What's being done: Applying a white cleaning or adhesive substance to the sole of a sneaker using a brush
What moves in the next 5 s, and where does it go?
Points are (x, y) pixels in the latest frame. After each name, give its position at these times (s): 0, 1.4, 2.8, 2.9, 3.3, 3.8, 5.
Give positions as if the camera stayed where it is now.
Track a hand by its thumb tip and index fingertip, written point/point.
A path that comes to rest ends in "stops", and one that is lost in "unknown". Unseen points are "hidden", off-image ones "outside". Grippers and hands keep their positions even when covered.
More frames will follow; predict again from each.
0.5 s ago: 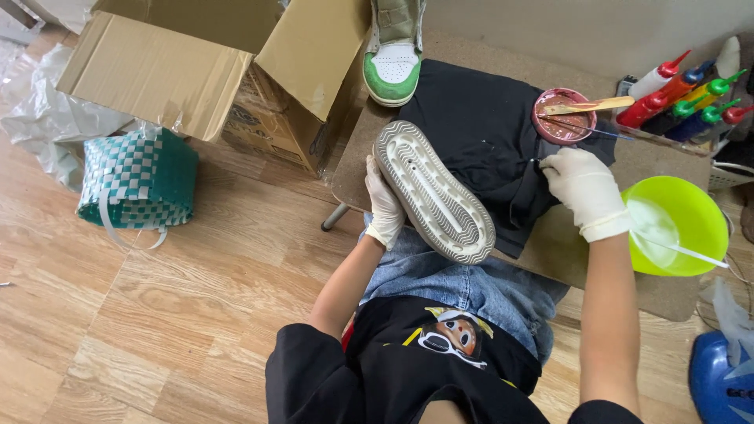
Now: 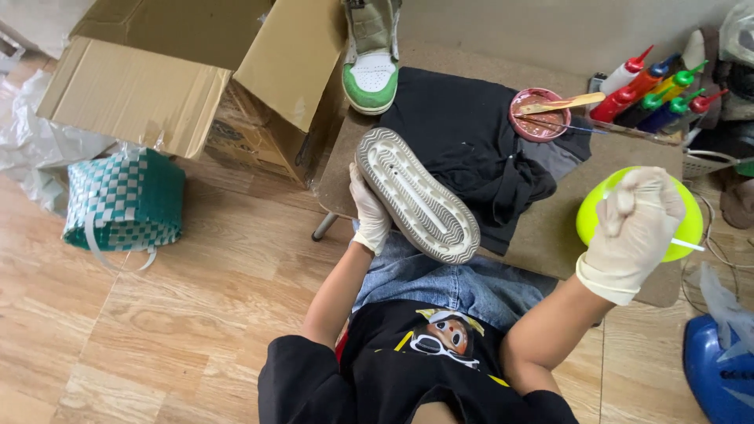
sneaker with grey-white patterned sole: (417, 196) (425, 195) (426, 194) (426, 193) (424, 194) (424, 192) (433, 191)
white toothbrush: (676, 241) (668, 238) (676, 255) (672, 261) (672, 257) (684, 249) (467, 175)
left hand: (354, 169)/(376, 168) (360, 167)/(387, 158) (361, 165)/(388, 165) (367, 155)/(391, 161) (364, 154)/(389, 158) (364, 152)/(389, 154) (374, 148)/(402, 155)
right hand: (654, 173)/(637, 186) (696, 229)/(708, 222) (712, 262)/(740, 287) (704, 266)/(730, 285) (691, 270)/(694, 277) (705, 263)/(713, 267) (477, 184)/(477, 194)

